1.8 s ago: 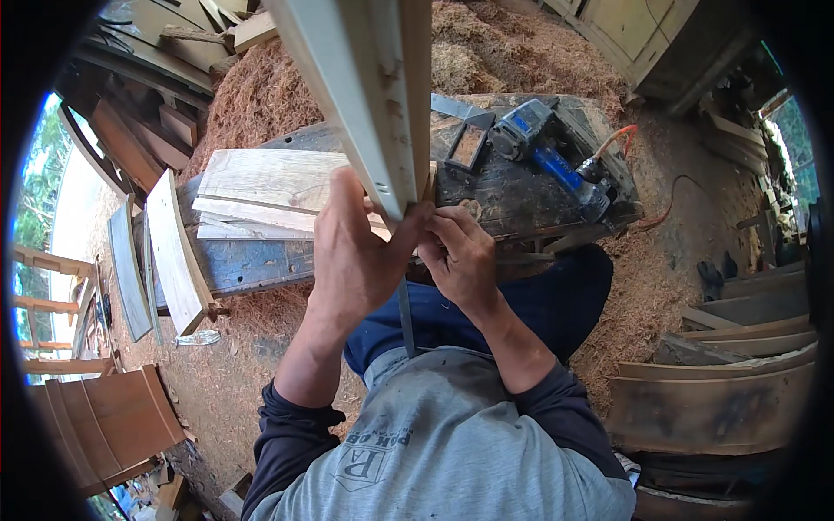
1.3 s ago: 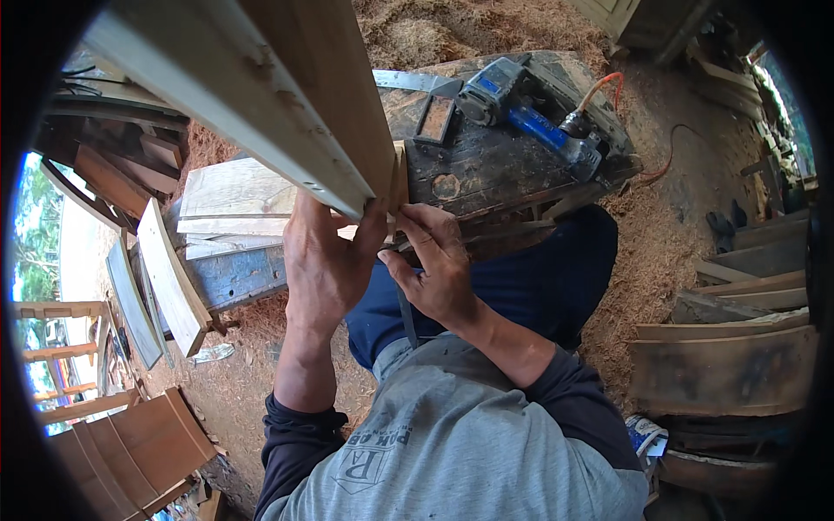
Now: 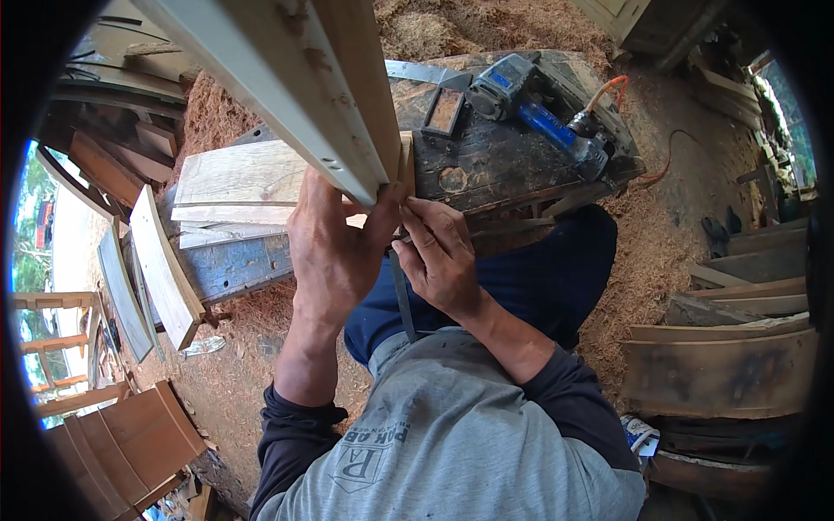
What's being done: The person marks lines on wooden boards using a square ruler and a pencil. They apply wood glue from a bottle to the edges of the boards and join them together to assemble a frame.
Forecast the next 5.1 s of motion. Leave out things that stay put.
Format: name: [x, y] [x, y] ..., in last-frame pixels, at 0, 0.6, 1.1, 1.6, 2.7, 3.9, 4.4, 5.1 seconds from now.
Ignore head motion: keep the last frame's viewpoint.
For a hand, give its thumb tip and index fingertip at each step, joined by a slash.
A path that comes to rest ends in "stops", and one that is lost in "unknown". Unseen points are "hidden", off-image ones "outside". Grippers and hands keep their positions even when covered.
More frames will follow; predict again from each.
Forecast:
wooden board with metal drawer slide: [306, 78] [318, 85] [322, 89] [333, 89] [331, 84] [347, 85] [354, 77] [418, 88]
left hand: [397, 188]/[364, 156] [394, 192]/[363, 160] [395, 187]/[361, 159] [399, 189]/[370, 158] [398, 189]/[367, 161] [399, 194]/[370, 174] stops
right hand: [401, 245]/[404, 207] [404, 239]/[407, 205] [405, 237]/[406, 205] [411, 242]/[420, 199] [410, 241]/[410, 203] [402, 237]/[406, 207] [422, 235]/[429, 192] [618, 517]/[620, 466]

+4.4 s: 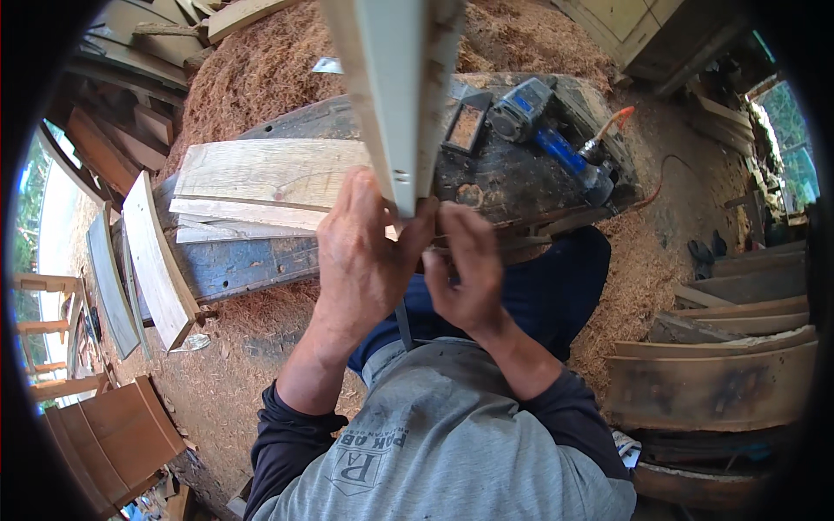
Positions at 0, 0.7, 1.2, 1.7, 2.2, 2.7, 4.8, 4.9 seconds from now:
wooden board with metal drawer slide: [395, 85] [477, 99] [488, 75] [532, 72] [491, 103] [481, 101] [320, 47] [322, 43]
black pen: hidden hidden [700, 233] [365, 81] [369, 144] [372, 143] [403, 19] [401, 15]
left hand: [427, 206]/[403, 186] [435, 202]/[409, 181] [420, 209]/[394, 192] [442, 223]/[420, 197] [444, 213]/[415, 202] [445, 210]/[417, 204] [138, 307]/[132, 297] [136, 307]/[130, 297]
right hand: [441, 248]/[453, 208] [643, 498]/[643, 455] [684, 237]/[671, 228] [361, 70]/[374, 99] [376, 156]/[369, 176] [383, 157]/[368, 174] [378, 49]/[380, 16] [390, 49]/[393, 17]

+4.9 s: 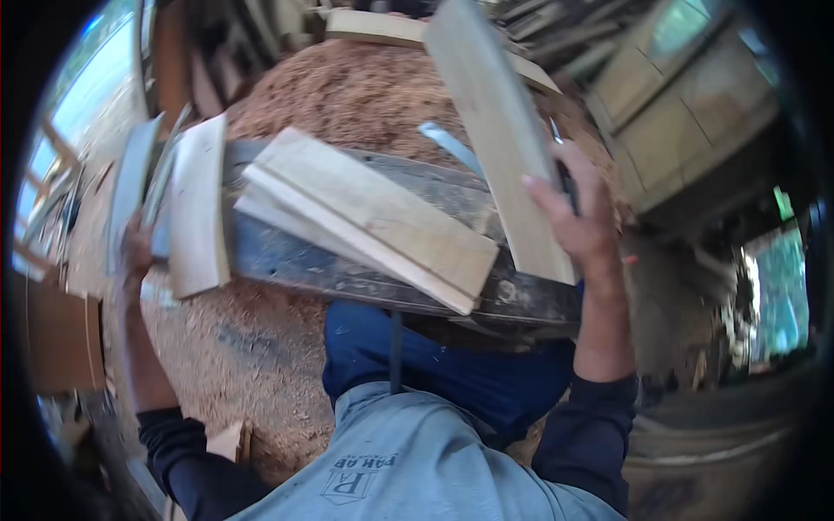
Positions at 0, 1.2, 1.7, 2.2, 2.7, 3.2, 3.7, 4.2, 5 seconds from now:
wooden board with metal drawer slide: [502, 143] [548, 203] [444, 161] [159, 136] [227, 202] stops
grooved wooden board: [374, 215] [383, 216] [333, 237] [391, 207] [413, 217] [412, 229] [410, 259] stops
metal try square: [452, 147] [452, 147] [452, 147] [452, 147] [507, 181] [516, 160] [605, 163] [576, 151] [496, 242]
black pen: [566, 169] [589, 263] [519, 251] hidden hidden hidden [645, 173] [604, 265] [549, 300]
left hand: [160, 214]/[157, 200] [389, 276]/[445, 203] [431, 276]/[414, 201] [365, 432]/[381, 355] [356, 306]/[367, 217] [381, 290]/[397, 203] [499, 282]/[530, 190] [474, 77]/[471, 78] [461, 206]/[450, 176]
right hand: [548, 188]/[558, 165] [570, 263]/[582, 245] [492, 234]/[494, 194] [194, 155]/[195, 150] [517, 192]/[536, 188] [533, 193]/[536, 180] [604, 156]/[603, 150] [551, 286]/[591, 255] [528, 307]/[538, 283]

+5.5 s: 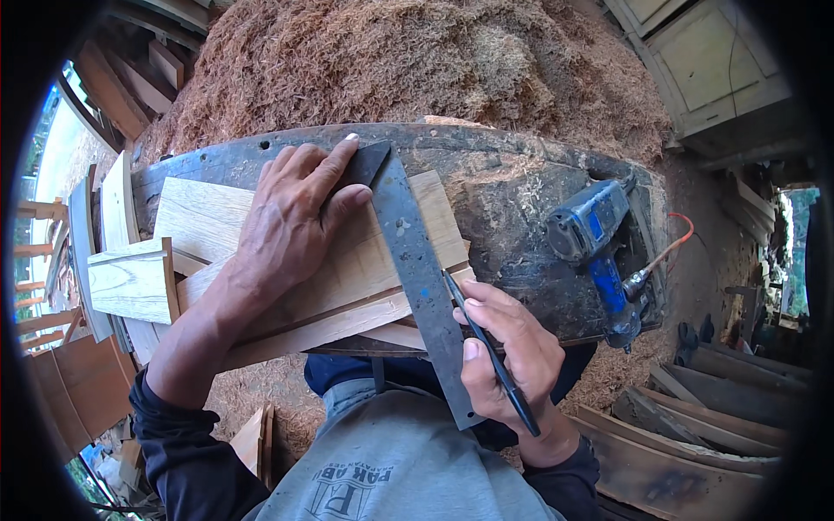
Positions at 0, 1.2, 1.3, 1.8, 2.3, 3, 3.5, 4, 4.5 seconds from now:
metal try square: [413, 254] [417, 250] [417, 250] [420, 255] [415, 266] [405, 275] [403, 281] [399, 297] [376, 325]
black pen: [491, 353] [493, 350] [493, 350] [488, 357] [484, 257] [507, 300] [519, 353] [531, 275] [502, 256]
right hand: [479, 337]/[477, 302] [481, 333]/[478, 301] [480, 332]/[478, 300] [473, 337]/[467, 307] [457, 239]/[452, 203] [477, 282]/[465, 254] [491, 335]/[487, 312] [491, 254]/[482, 222] [468, 251]/[459, 229]

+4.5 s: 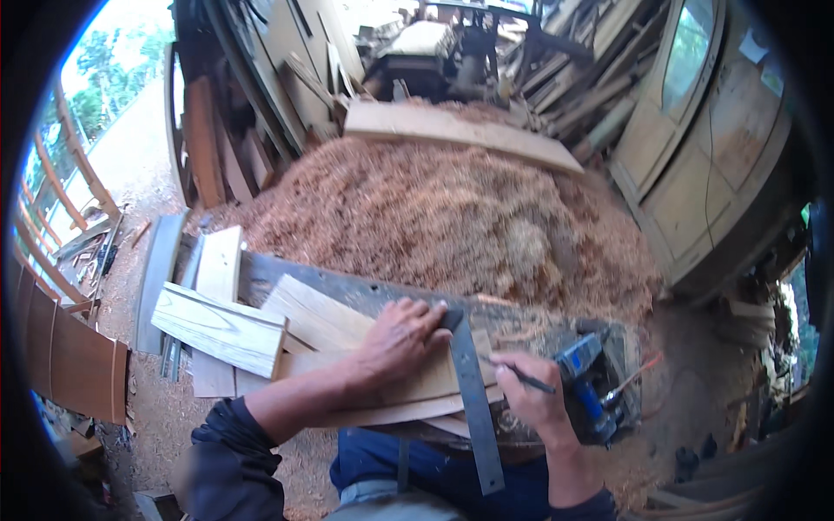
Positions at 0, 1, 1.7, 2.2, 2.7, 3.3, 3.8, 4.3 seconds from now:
grooved wooden board: [371, 387] [391, 359] [383, 380] [412, 375] [417, 375] [423, 379] stops
metal try square: [472, 384] [636, 328] [559, 400] [582, 396] [572, 421] [575, 433] [569, 441] [572, 443]
black pen: [521, 375] [617, 434] [571, 477] [596, 469] [584, 491] [590, 499] [622, 450] [617, 437]
left hand: [449, 336]/[440, 306] [415, 428]/[424, 340] [441, 411]/[482, 378] [465, 402]/[517, 351] [511, 397]/[547, 325] [521, 400]/[555, 345] stops
right hand: [503, 371]/[498, 360] [586, 428]/[610, 421] [545, 483]/[566, 471] [571, 472]/[592, 460] [558, 492]/[579, 480] [560, 501]/[583, 489] [607, 434]/[616, 412] [599, 420]/[599, 406]

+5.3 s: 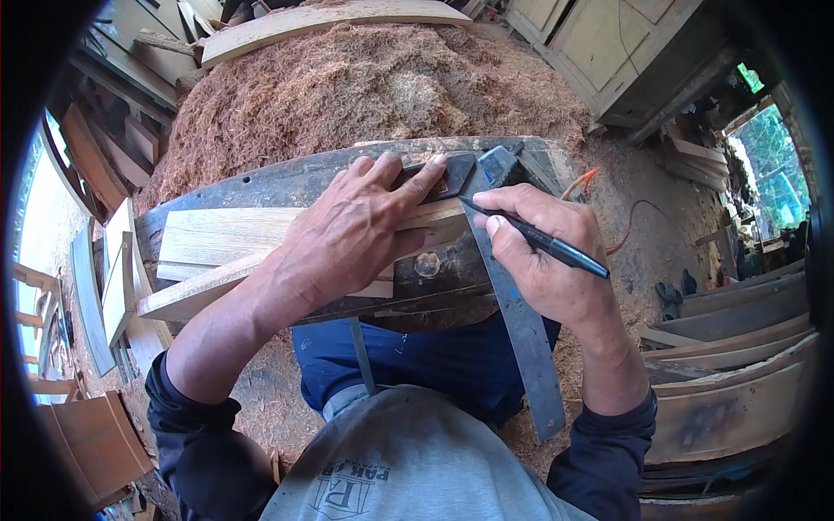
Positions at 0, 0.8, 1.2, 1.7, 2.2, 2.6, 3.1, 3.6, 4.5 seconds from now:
grooved wooden board: [306, 254] [322, 271] [330, 245] [346, 263] [352, 247] stops
metal try square: [508, 280] [567, 194] [579, 81] [459, 205] [363, 197] [417, 229] [432, 243] [430, 236] [431, 234]
black pen: [536, 237] [583, 245] [598, 183] [463, 138] [515, 299] [462, 359] [457, 349] stops
left hand: [414, 235]/[438, 156] [336, 282]/[365, 236] [354, 291]/[385, 246] [377, 353]/[362, 223] [373, 331]/[362, 270] [402, 342]/[401, 293] [365, 345]/[422, 253] [364, 333]/[422, 254] [364, 332]/[422, 255]
right hand: [499, 223]/[491, 201] [555, 215]/[580, 203] [595, 133]/[600, 128] [451, 190]/[477, 194] [495, 274]/[506, 265] [430, 339]/[452, 337] [426, 324]/[450, 329] stops

